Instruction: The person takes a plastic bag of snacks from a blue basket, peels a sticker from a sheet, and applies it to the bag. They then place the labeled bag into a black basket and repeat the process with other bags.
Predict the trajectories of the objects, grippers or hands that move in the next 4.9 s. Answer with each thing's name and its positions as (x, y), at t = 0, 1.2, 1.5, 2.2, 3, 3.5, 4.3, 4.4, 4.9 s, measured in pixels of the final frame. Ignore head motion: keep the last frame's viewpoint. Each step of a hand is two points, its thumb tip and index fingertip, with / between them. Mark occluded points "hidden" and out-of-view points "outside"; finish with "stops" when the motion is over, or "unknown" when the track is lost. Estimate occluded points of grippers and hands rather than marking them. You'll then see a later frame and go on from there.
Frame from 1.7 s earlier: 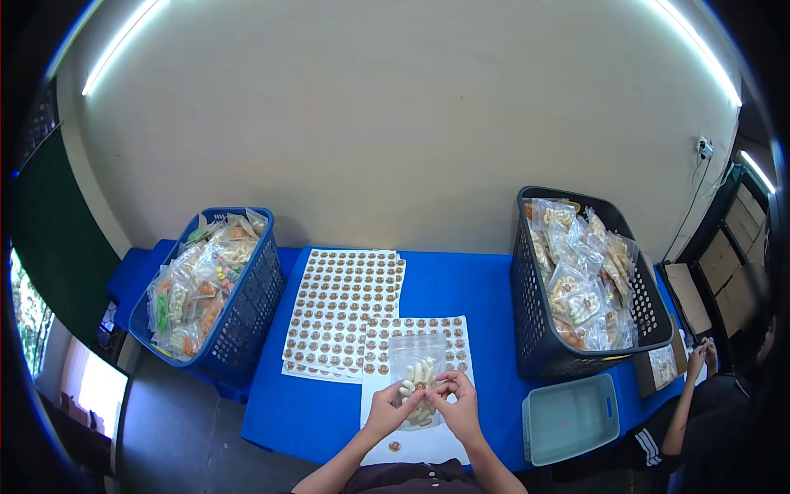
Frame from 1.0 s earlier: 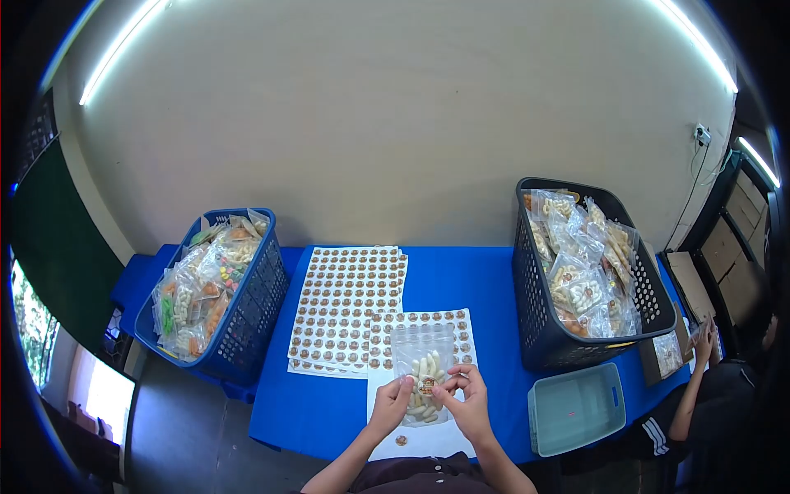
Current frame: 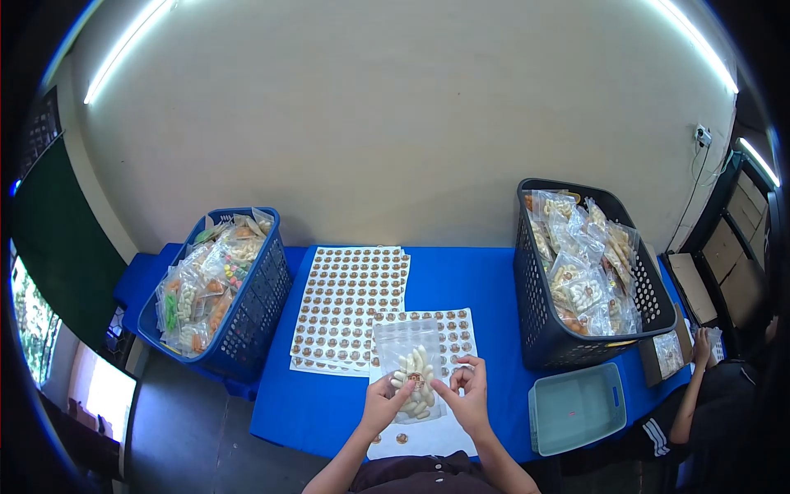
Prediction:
clear bag of white snacks: (411, 370) (416, 388) (412, 394) (423, 389) (452, 394) (481, 402) (431, 400) (431, 399) (427, 407)
round brown sticker: (416, 379) (416, 401) (414, 406) (422, 399) (450, 402) (477, 415) (429, 411) (429, 410) hidden
left hand: (412, 384)/(413, 377) (409, 406)/(414, 402) (407, 414)/(408, 401) (413, 399)/(413, 390) (446, 406)/(446, 401) (474, 415)/(470, 408) (406, 368)/(416, 371) (406, 368)/(413, 373) (428, 385)/(428, 384)
right hand: (431, 386)/(455, 364) (424, 391)/(424, 387) (422, 393)/(416, 392) (430, 402)/(429, 391) (460, 400)/(454, 398) (485, 413)/(482, 404) (430, 424)/(432, 409) (431, 420)/(432, 410) (435, 399)/(440, 399)

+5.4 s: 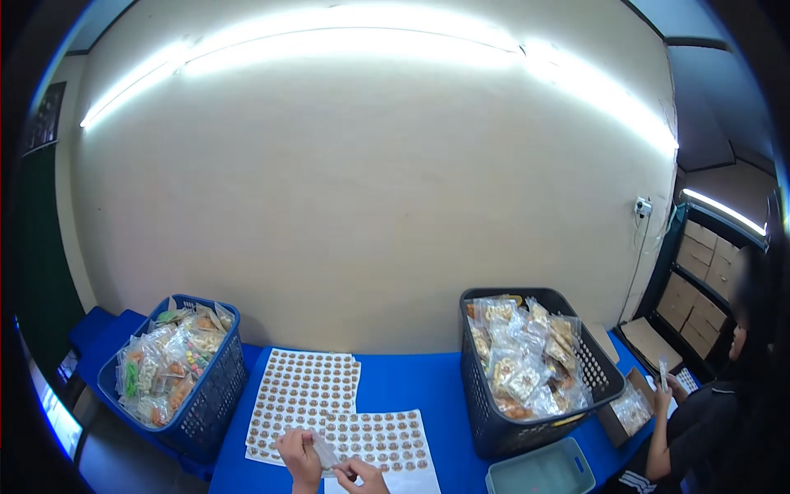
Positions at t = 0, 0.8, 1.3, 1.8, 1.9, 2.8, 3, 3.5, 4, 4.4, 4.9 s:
clear bag of white snacks: (323, 457) (365, 471) (351, 463) (253, 420) (262, 449) (351, 446) (364, 442) (532, 383) stops
round brown sticker: hidden hidden hidden hidden hidden (359, 458) (376, 454) hidden hidden hidden hidden
left hand: (307, 432)/(309, 441) (363, 457)/(367, 450) (345, 444)/(345, 442) (210, 406)/(224, 413) (220, 415)/(232, 424) (355, 465)/(359, 460) (356, 470)/(355, 455) (338, 469)/(343, 461) (220, 428)/(221, 421) (148, 402)/(149, 397) (152, 398)/(143, 389)
right hand: (336, 474)/(340, 469) (356, 473)/(357, 459) (353, 461)/(360, 459) (392, 483)/(410, 493) (419, 474)/(422, 482) (375, 480)/(375, 480) (389, 481)/(389, 485) (470, 469)/(460, 470) (441, 475)/(440, 467) (381, 470)/(378, 474) (366, 479)/(365, 474)

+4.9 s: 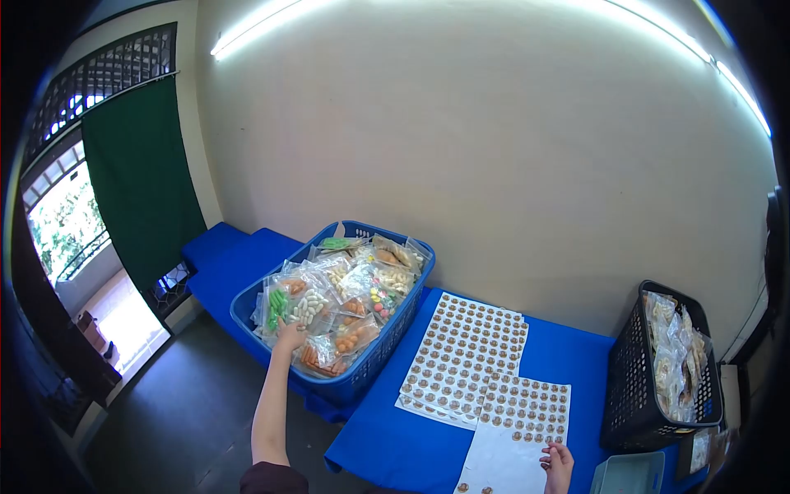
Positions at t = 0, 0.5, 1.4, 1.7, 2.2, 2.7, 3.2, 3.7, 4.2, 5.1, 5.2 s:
clear bag of green snacks: (276, 305) (311, 296) (455, 443) (404, 414) (412, 424) (478, 427) (578, 434) (599, 442) (609, 432) (605, 432) (602, 431)
round brown sticker: hidden hidden (530, 431) (519, 432) (521, 435) (531, 428) (578, 442) (596, 446) (606, 436) stops
left hand: (308, 336)/(296, 323) (306, 324)/(302, 308) (447, 448)/(451, 444) (401, 421)/(403, 419) (409, 429)/(410, 425) (471, 434)/(468, 426) (553, 442)/(553, 435) (575, 446)/(574, 442) (588, 443)/(584, 434) stops
right hand: (554, 451)/(551, 445) (513, 439)/(510, 435) (457, 471)/(450, 464) (496, 437)/(511, 431) (508, 442)/(521, 435) (530, 434)/(528, 434) (571, 447)/(575, 438) (590, 449)/(596, 440) (600, 438)/(608, 427) (590, 433)/(590, 435) (585, 432)/(585, 434)

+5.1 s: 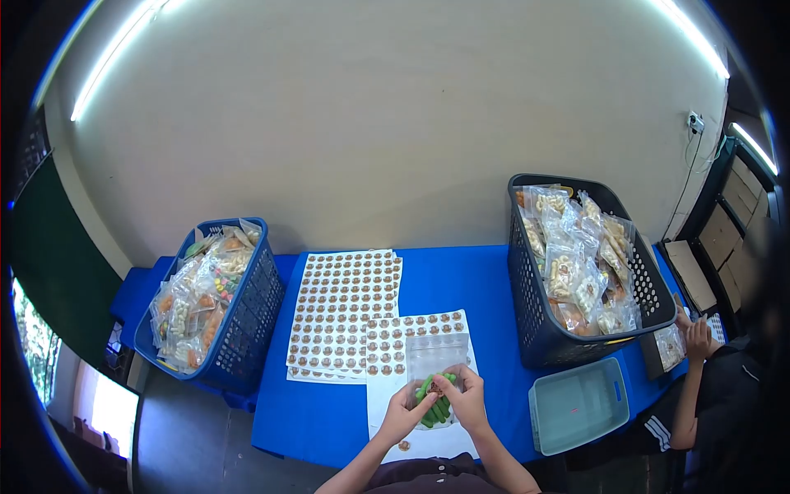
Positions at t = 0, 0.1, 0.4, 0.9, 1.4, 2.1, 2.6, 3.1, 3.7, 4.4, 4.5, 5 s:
clear bag of green snacks: (436, 383) (434, 381) (431, 382) (427, 374) (423, 375) (429, 374) (429, 377) (401, 397) (405, 404) (410, 377) (417, 374) (408, 394)
round brown sticker: (434, 387) (432, 385) (428, 385) (427, 376) (425, 380) (431, 379) (431, 383) (405, 410) hidden hidden hidden hidden
left hand: (435, 396)/(435, 387) (431, 392)/(433, 387) (422, 382)/(425, 381) (424, 373)/(426, 371) (420, 385)/(420, 375) (427, 387)/(424, 376) (420, 385)/(421, 379) (374, 370)/(380, 371) (408, 386)/(405, 388) (408, 378)/(399, 362) (426, 397)/(420, 380) (417, 375)/(413, 377)
right hand: (437, 380)/(441, 380) (433, 379)/(438, 380) (432, 381)/(435, 379) (432, 380)/(434, 369) (427, 389)/(430, 376) (434, 387)/(435, 377) (436, 381)/(435, 384) (409, 411)/(410, 390) (427, 402)/(435, 401) (432, 387)/(434, 395) (432, 386)/(434, 393) (423, 382)/(430, 378)

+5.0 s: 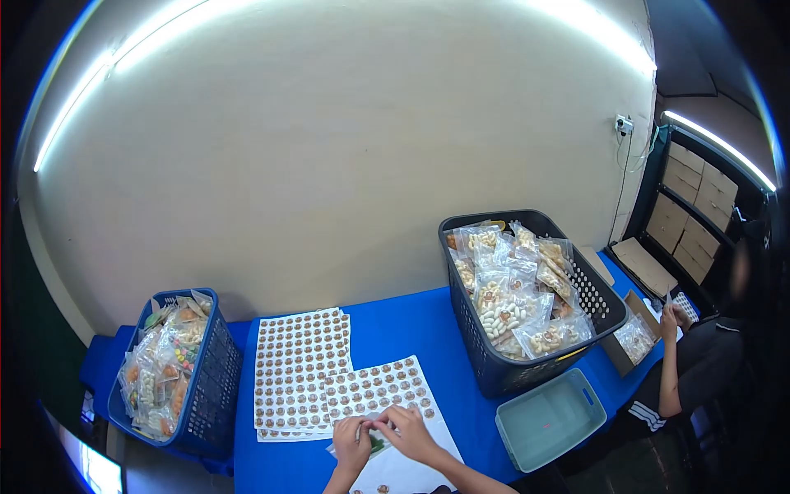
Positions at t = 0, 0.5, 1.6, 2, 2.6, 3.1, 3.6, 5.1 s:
clear bag of green snacks: (365, 440) (280, 414) (358, 414) (418, 343) (505, 325) stops
clear bag of orange ball snacks: (178, 395) (178, 395) (178, 395) (178, 395) (178, 395) (178, 396) (308, 415) (294, 444)
round brown sticker: hidden hidden (356, 418) (419, 347) hidden hidden hidden hidden
left hand: (370, 422)/(368, 425) (248, 391)/(262, 396) (349, 406)/(359, 400) (319, 414)/(333, 401) (191, 396)/(190, 392) (182, 410)/(165, 410) (275, 418)/(283, 406) (283, 443)/(289, 436)
right hand: (376, 427)/(382, 423) (382, 447)/(388, 449) (379, 456)/(378, 459) (442, 386)/(432, 387) (447, 424)/(447, 432) (430, 423)/(428, 431) (408, 425)/(398, 427) (394, 422)/(394, 421)

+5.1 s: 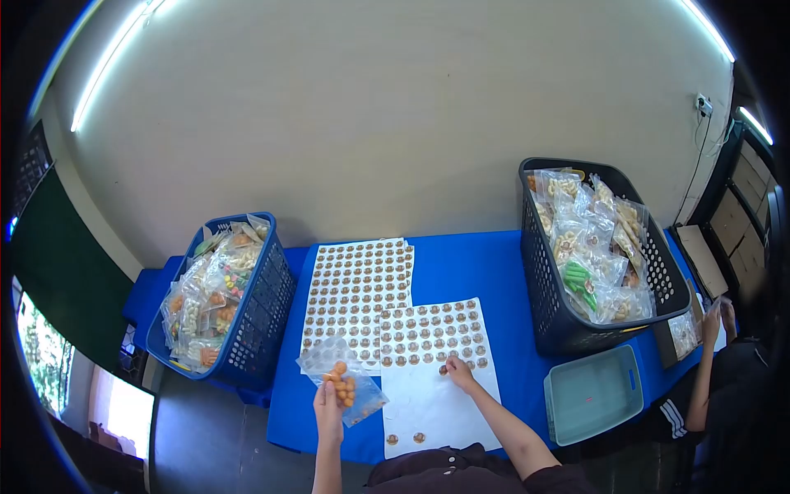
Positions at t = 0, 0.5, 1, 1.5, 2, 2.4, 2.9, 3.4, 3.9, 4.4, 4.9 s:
clear bag of orange ball snacks: (342, 383) (421, 365) (441, 372) (439, 376) (443, 378) (419, 386) (414, 384) (429, 401) (422, 419) (394, 426) (387, 422)
round brown sticker: (444, 369) (447, 371) (442, 380) (440, 384) (443, 387) (419, 399) (423, 407) (427, 414) (418, 432) (387, 437) (381, 435)
left hand: (330, 382)/(339, 375) (417, 370)/(418, 358) (428, 374)/(436, 366) (435, 385)/(433, 369) (436, 388)/(435, 370) (418, 393)/(416, 382) (415, 397)/(422, 383) (425, 410)/(438, 399) (411, 436)/(419, 429) (384, 446)/(392, 435) (377, 431)/(385, 430)
right hand: (445, 367)/(446, 366) (455, 366)/(458, 358) (451, 375)/(461, 360) (447, 382)/(457, 366) (448, 378)/(461, 362) (423, 406)/(433, 395) (424, 408)/(428, 403) (432, 420)/(438, 413) (423, 438)/(426, 437) (389, 435)/(395, 430) (381, 430)/(386, 425)

